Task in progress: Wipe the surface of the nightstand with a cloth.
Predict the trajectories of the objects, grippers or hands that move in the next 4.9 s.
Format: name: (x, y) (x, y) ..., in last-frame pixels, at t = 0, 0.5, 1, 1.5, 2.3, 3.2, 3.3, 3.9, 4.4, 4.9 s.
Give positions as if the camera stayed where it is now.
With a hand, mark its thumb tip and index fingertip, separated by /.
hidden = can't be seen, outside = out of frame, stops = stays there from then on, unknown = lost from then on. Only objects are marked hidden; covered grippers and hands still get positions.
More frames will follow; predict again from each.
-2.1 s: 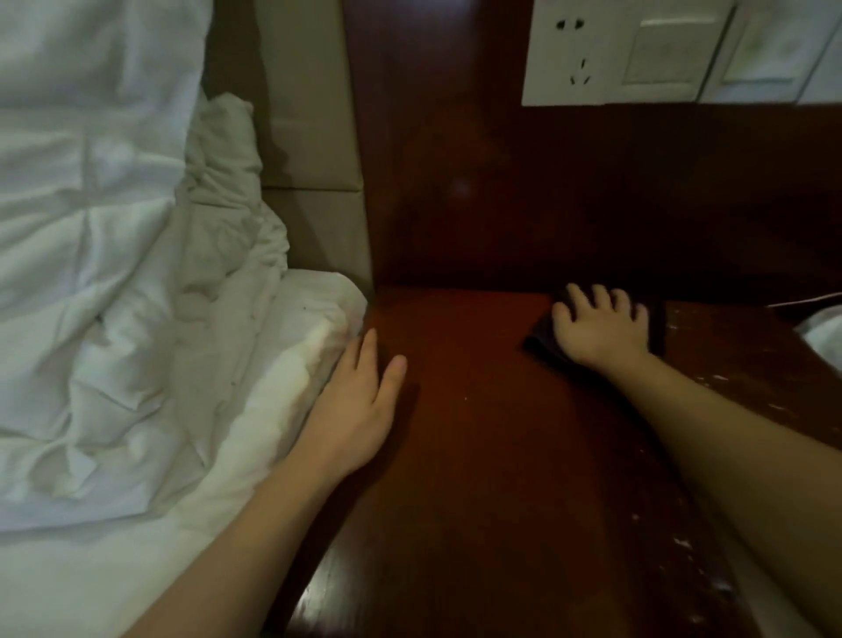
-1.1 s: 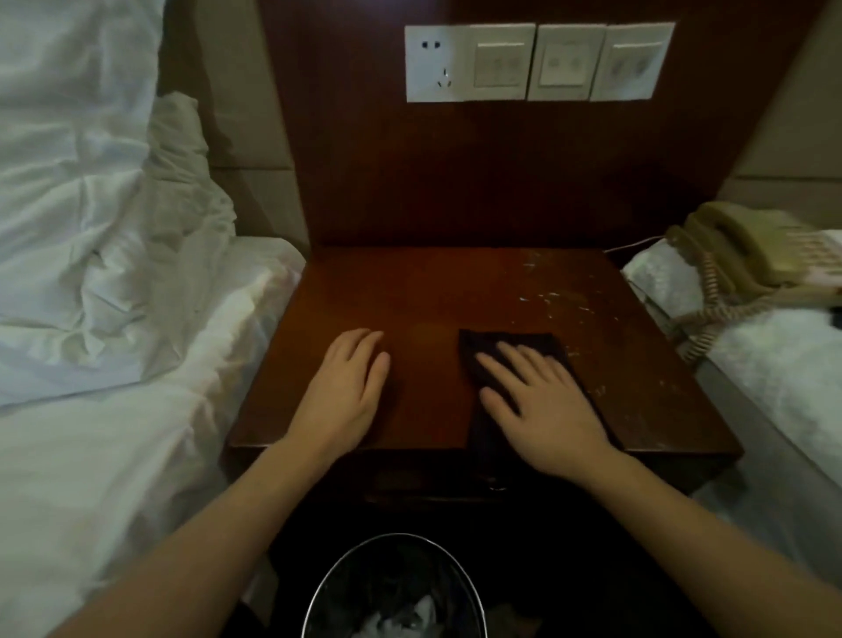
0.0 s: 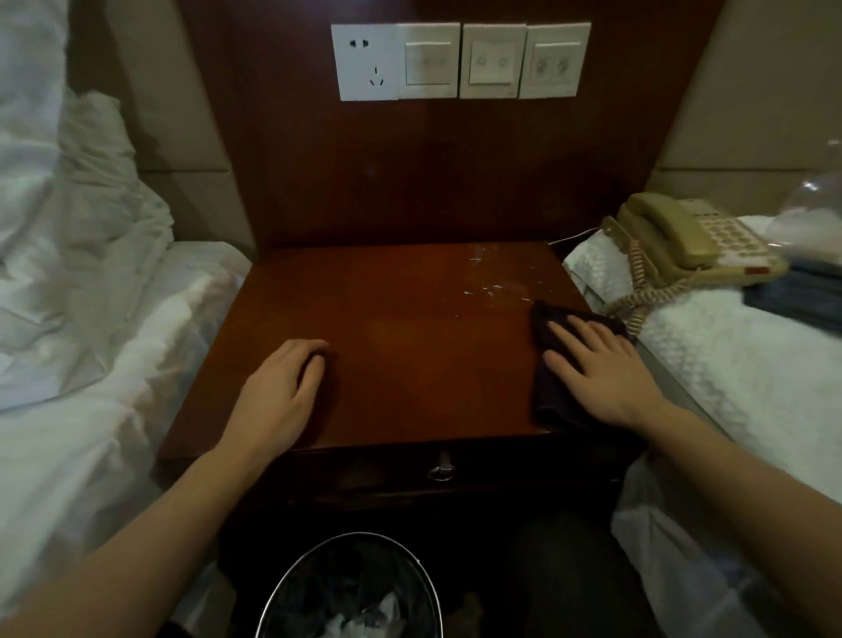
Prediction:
dark purple cloth: (576, 368) (498, 363) (583, 390) (552, 317) (481, 276) (521, 272) (526, 275) (519, 271) (578, 363) (588, 388)
left hand: (321, 356)/(327, 344) (323, 360)/(328, 346) (448, 339)/(439, 318) (438, 308)/(426, 284) (427, 294)/(410, 275) (426, 293)/(405, 275) (430, 293)/(408, 275) (435, 297)/(412, 278) (434, 298)/(413, 285) (385, 363)/(375, 337)
right hand: (546, 351)/(550, 321) (466, 341)/(467, 313) (534, 379)/(537, 339) (515, 302)/(524, 278) (451, 253)/(459, 239) (504, 245)/(516, 235) (512, 248)/(524, 236) (508, 238)/(522, 232) (559, 337)/(579, 308) (560, 440)/(552, 360)

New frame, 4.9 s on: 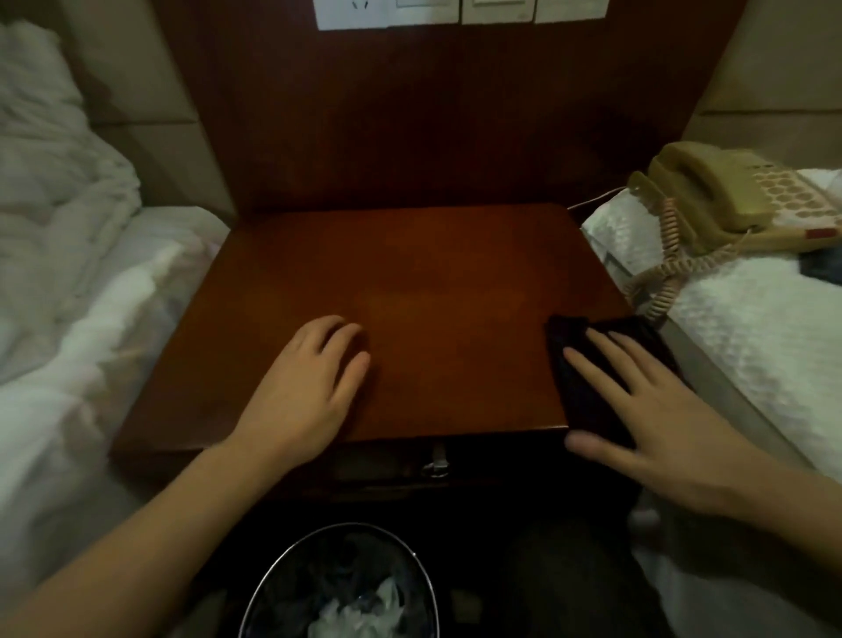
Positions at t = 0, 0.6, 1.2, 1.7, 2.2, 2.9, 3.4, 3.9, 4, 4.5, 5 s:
dark purple cloth: (608, 379) (371, 391) (215, 401) (233, 424) (300, 394) (305, 257) (504, 285) (606, 357) (625, 362) (720, 371) outside
left hand: (367, 347)/(358, 316) (248, 370)/(263, 354) (101, 401)/(136, 372) (99, 375)/(128, 350) (263, 344)/(288, 346) (194, 338)/(198, 311) (229, 351)/(223, 330) (602, 338)/(572, 322) (622, 325)/(616, 322) (677, 304)/(699, 313) (786, 145)/(699, 186)
right hand: (573, 441)/(564, 343) (331, 467)/(323, 357) (144, 456)/(157, 356) (234, 468)/(217, 434) (305, 378)/(303, 308) (290, 269)/(310, 239) (496, 292)/(510, 274) (630, 309)/(563, 317) (645, 312)/(584, 314) (739, 324)/(719, 315) outside

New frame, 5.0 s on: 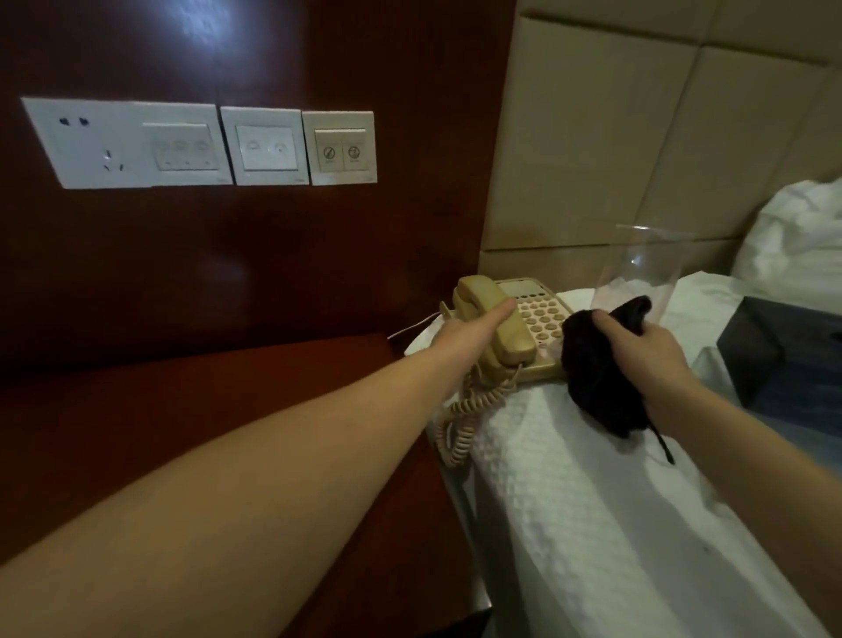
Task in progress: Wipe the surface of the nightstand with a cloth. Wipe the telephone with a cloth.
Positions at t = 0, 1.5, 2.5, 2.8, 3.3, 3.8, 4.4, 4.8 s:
dark purple cloth: (605, 368) outside outside outside outside outside outside outside
beige telephone base: (520, 329) outside outside outside hidden hidden hidden hidden
beige telephone handset: (497, 318) outside outside outside outside outside outside outside
left hand: (522, 294)/(481, 321) outside outside outside outside outside outside outside
right hand: (591, 305)/(596, 326) (12, 603)/(38, 602) (61, 543)/(71, 570) (43, 565)/(68, 590) outside/(16, 593) outside outside outside

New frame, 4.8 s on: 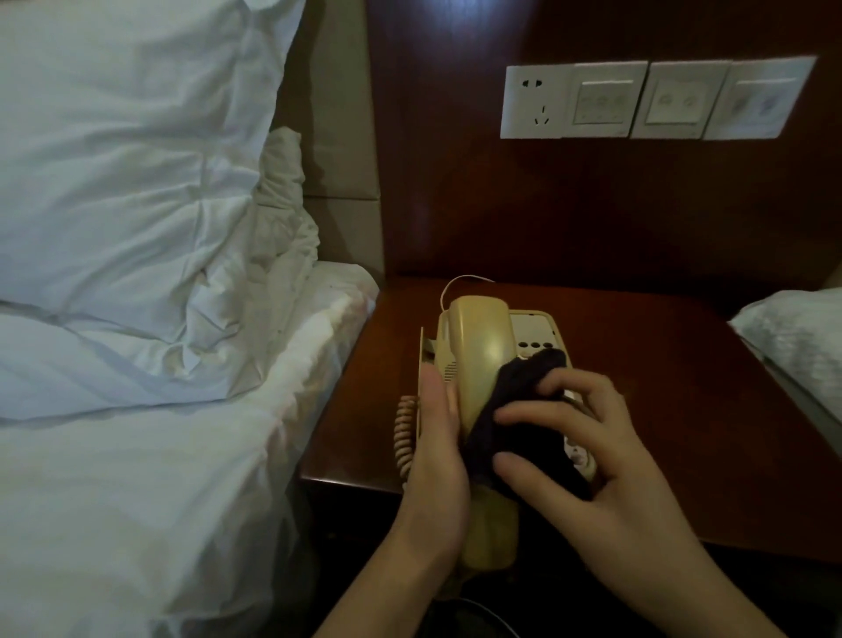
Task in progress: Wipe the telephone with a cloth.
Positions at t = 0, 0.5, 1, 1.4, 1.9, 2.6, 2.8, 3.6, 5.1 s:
dark purple cloth: (526, 421) (498, 382) (492, 387) (479, 388) (491, 386) (514, 439) (587, 420) (508, 432) (529, 381)
beige telephone handset: (487, 428) (476, 428) (478, 436) (466, 436) (485, 441) (480, 438) (480, 437) (467, 376) (512, 452)
left hand: (448, 365)/(512, 365) (457, 369)/(501, 343) (454, 371)/(505, 352) (435, 386)/(495, 366) (452, 386)/(509, 365) (443, 364)/(528, 387) (460, 375)/(528, 415) (468, 376)/(509, 381) (496, 388)/(522, 370)
right hand: (497, 463)/(490, 419) (476, 318)/(502, 308) (463, 334)/(456, 370) (428, 364)/(450, 321) (443, 357)/(485, 309) (480, 430)/(542, 325) (604, 349)/(629, 342) (493, 415)/(508, 388) (509, 337)/(524, 329)

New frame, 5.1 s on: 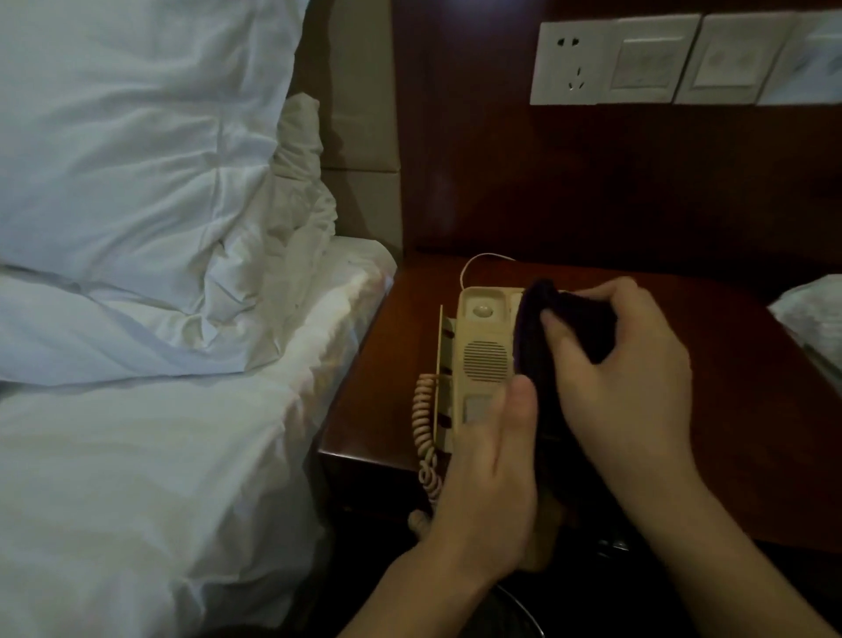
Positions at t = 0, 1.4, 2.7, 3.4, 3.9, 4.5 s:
dark purple cloth: (559, 362) (602, 384) (634, 409) (613, 450) (613, 456) (617, 415)
beige telephone handset: (539, 434) (525, 423) (536, 398) (543, 436) (547, 427) (505, 456)
left hand: (525, 367)/(551, 350) (545, 377)/(563, 374) (574, 401)/(529, 402) (607, 457)/(555, 413) (600, 437)/(559, 427) (534, 359)/(550, 406)
right hand: (539, 315)/(556, 307) (605, 301)/(617, 306) (645, 333)/(619, 319) (569, 363)/(549, 371) (592, 355)/(551, 360) (662, 338)/(611, 326)

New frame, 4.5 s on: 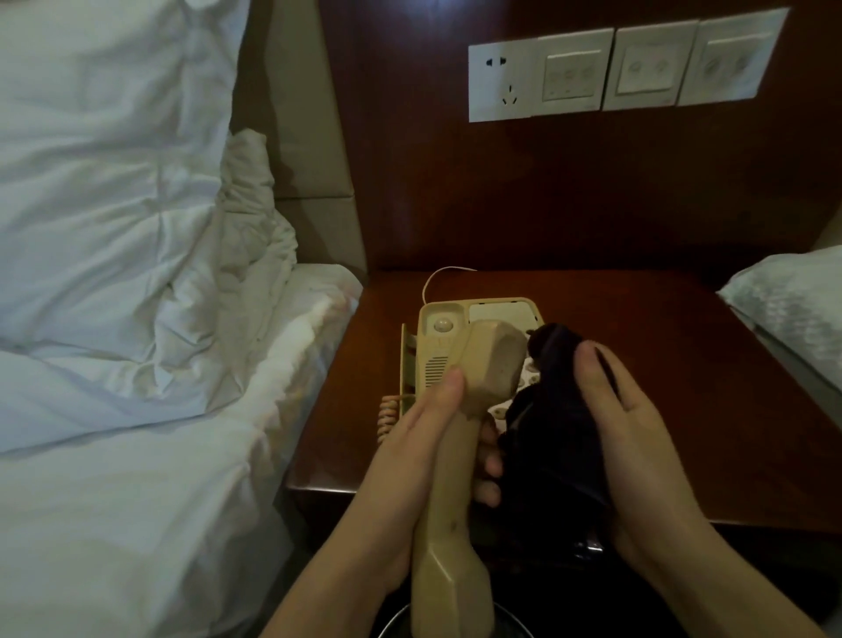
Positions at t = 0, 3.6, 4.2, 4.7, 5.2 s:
dark purple cloth: (555, 421) (510, 434) (541, 416) (559, 397) (494, 391)
beige telephone handset: (457, 474) hidden hidden (513, 378) (496, 377)
right hand: (586, 342)/(543, 334) (471, 421)/(482, 346) (499, 391)/(530, 331) (517, 363)/(557, 340) (485, 383)/(486, 340)

